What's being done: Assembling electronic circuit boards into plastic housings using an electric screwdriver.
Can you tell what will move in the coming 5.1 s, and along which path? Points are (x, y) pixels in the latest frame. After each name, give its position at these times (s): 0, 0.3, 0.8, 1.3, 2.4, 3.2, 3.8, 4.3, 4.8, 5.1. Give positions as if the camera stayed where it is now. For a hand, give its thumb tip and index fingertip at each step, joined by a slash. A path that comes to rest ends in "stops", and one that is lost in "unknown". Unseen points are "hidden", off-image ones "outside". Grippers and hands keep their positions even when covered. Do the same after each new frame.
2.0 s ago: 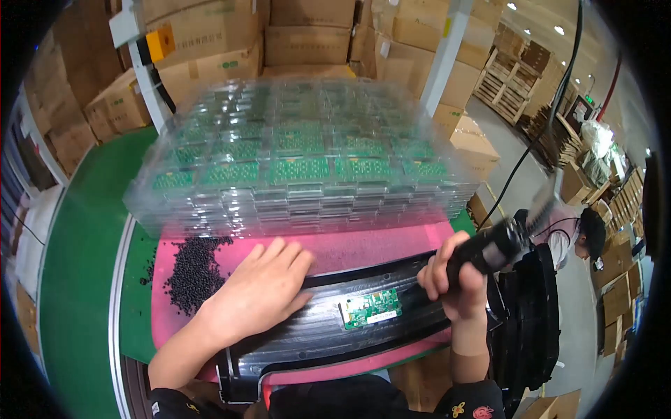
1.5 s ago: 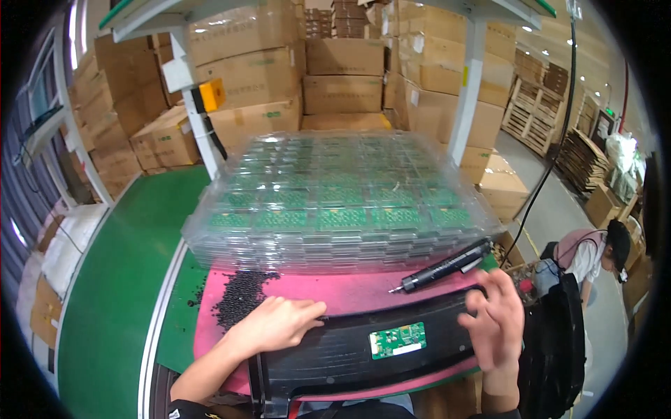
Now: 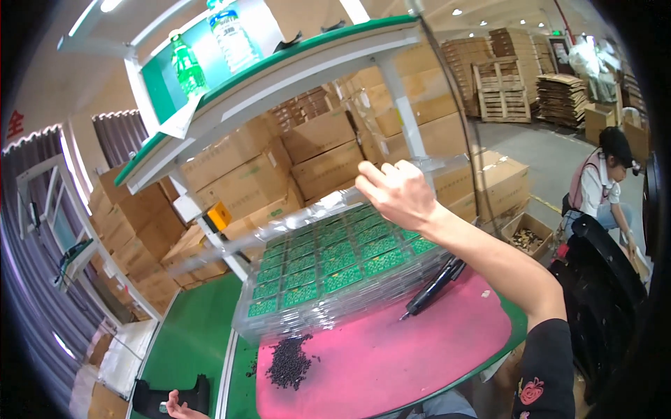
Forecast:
black plastic housing: (171, 398) hidden hidden hidden hidden hidden hidden hidden outside outside
green circuit board: (165, 407) hidden hidden hidden hidden hidden hidden hidden outside outside
clear plastic tray: (315, 213) (281, 163) (645, 192) hidden hidden hidden hidden hidden hidden hidden
black plastic housing: hidden hidden hidden (600, 327) (590, 319) (588, 322) (625, 294) (499, 319) (405, 364) (409, 363)
left hand: (179, 408)/(169, 397) (227, 399)/(222, 386) (394, 404)/(398, 392) (486, 356)/(483, 360) (458, 375)/(456, 378) (463, 376)/(461, 380) (461, 379)/(460, 380) outside (354, 361)/(351, 344) (354, 356)/(349, 348)
right hand: (373, 190)/(372, 183) (437, 143)/(450, 125) unknown

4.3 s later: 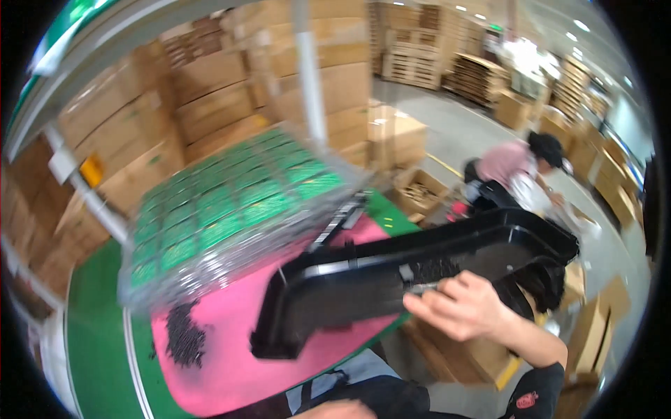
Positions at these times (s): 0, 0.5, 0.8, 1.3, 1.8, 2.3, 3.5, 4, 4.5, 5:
black electric screwdriver: (338, 221) (338, 221) (338, 221) (338, 221) (338, 221) (338, 221) (338, 221) (338, 221) (345, 230) (308, 219)
black plastic housing: (409, 278) (311, 330) stops
green circuit board: hidden (252, 219) (264, 212) (228, 233) (291, 302) (324, 340) (316, 319) (310, 317) stops
left hand: outside (254, 333)/(245, 313) (252, 326)/(245, 317) (249, 328)/(231, 297) (284, 336)/(276, 298) (312, 368)/(305, 340) (306, 347)/(295, 316) (289, 334)/(278, 309) (216, 339)/(212, 326) (215, 334)/(216, 325)
right hand: (437, 316)/(412, 297) (308, 296)/(290, 285) (280, 217)/(261, 195) (251, 245)/(234, 191) (334, 311)/(321, 272) (367, 342)/(346, 316) (354, 322)/(334, 296) (352, 315)/(330, 283) (375, 221)/(365, 193) (290, 228)/(289, 203)

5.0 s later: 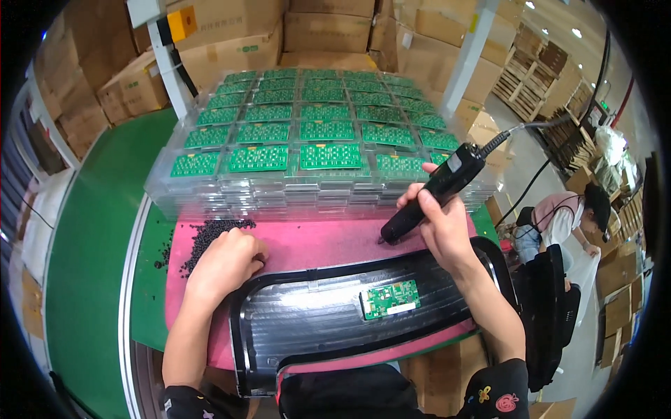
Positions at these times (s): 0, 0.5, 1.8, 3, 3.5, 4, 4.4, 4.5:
black electric screwdriver: (434, 194) (460, 244) (470, 270) (492, 266) (485, 245) (482, 245) (480, 246) (479, 252)
left hand: (254, 266)/(260, 255) (367, 272)/(368, 261) (367, 282)/(366, 269) (368, 297)/(371, 285) (352, 326)/(357, 317) stops
right hand: (422, 195)/(424, 166) (505, 231)/(482, 215) (505, 286)/(498, 261) (516, 288)/(505, 254) (458, 254)/(467, 234) (451, 258)/(460, 237) (442, 262)/(451, 238) (437, 269)/(448, 244)

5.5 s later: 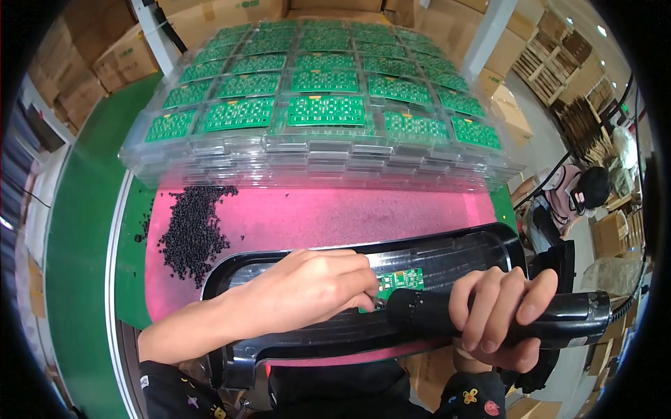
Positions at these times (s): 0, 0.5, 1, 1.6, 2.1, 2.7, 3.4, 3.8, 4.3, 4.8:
black electric screwdriver: (497, 316) (476, 287) (459, 241) (458, 248) (493, 295) (481, 292) (464, 312) (453, 308) (467, 309) (499, 314)
left hand: (369, 308)/(367, 289) (353, 280)/(361, 269) (357, 266)/(349, 255) (356, 274)/(346, 261) (369, 303)/(362, 282) (361, 283)/(359, 270) (361, 265)/(371, 249) (362, 277)/(374, 257) (356, 290)/(373, 267) (363, 300)/(379, 280)
right hand: (533, 359)/(532, 309) (478, 314)/(482, 267) (397, 267)/(410, 221) (389, 283)/(401, 241) (542, 315)/(529, 275) (465, 334)/(457, 281) (396, 369)/(404, 331) (378, 366)/(388, 329) (413, 364)/(419, 326) (517, 364)/(519, 308)

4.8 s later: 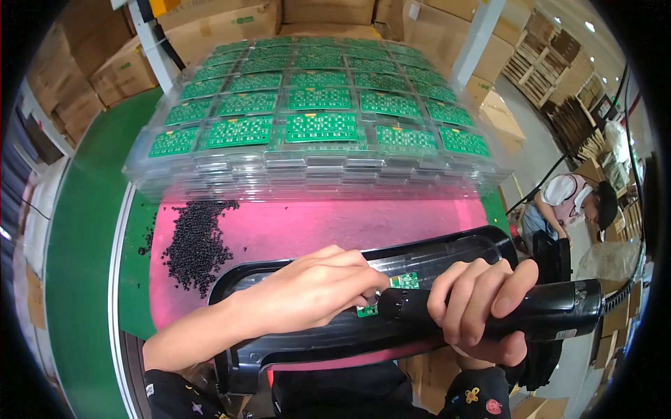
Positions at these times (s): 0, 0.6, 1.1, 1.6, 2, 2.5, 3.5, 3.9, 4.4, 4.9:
black electric screwdriver: (491, 310) (511, 282) (501, 278) (510, 253) (459, 194) (457, 205) stops
black plastic housing: (365, 306) (365, 306) (365, 306) (365, 306) (365, 306) (365, 306) (65, 274) (77, 292) (67, 330) (67, 330)
green circuit board: (388, 293) (388, 293) (388, 293) (388, 293) (388, 293) (388, 293) (34, 209) (69, 294) (63, 331) (63, 331)
black plastic housing: hidden hidden hidden hidden hidden hidden (512, 320) (531, 321) (429, 315) (400, 330)
left hand: (363, 305)/(377, 285) (358, 283)/(373, 260) (391, 373)/(401, 371) (378, 399)/(382, 404) outside (336, 341)/(358, 331) (71, 317)/(67, 307) (70, 304)/(74, 296) (149, 329)/(108, 240) (318, 286)/(313, 270)
right hand: (510, 353)/(508, 301) (500, 302)/(497, 267) (484, 299)/(482, 266) (509, 254)/(495, 234) (507, 213)/(497, 193) (537, 256)/(542, 222) (496, 336)/(510, 333) (529, 329)/(541, 319) (441, 367)/(445, 359) (469, 143)/(460, 117)

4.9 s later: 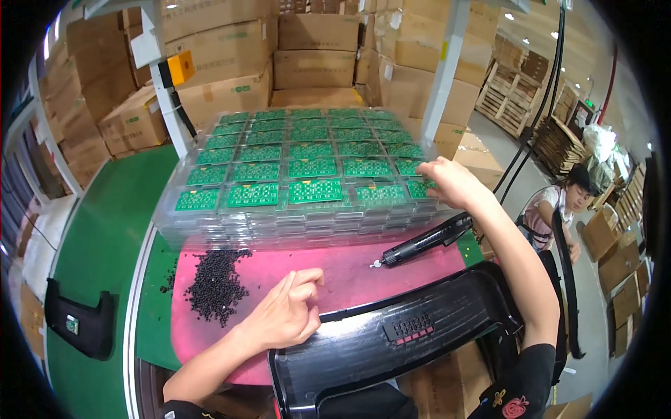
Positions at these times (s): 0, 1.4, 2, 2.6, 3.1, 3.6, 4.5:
black electric screwdriver: (427, 241) (427, 241) (427, 241) (427, 241) (427, 241) (424, 230) (462, 276)
black plastic housing: (390, 340) (360, 330) stops
green circuit board: (425, 189) (384, 286) (375, 326) (373, 320) stops
left hand: (320, 310)/(315, 293) (362, 326)/(364, 269) (346, 349)/(359, 313) (345, 344)/(356, 308) (338, 292)/(333, 276) (231, 288)/(234, 272) (353, 299)/(358, 295)
right hand: (434, 189)/(424, 169) (409, 318)/(414, 250) (406, 339)/(401, 307) unknown

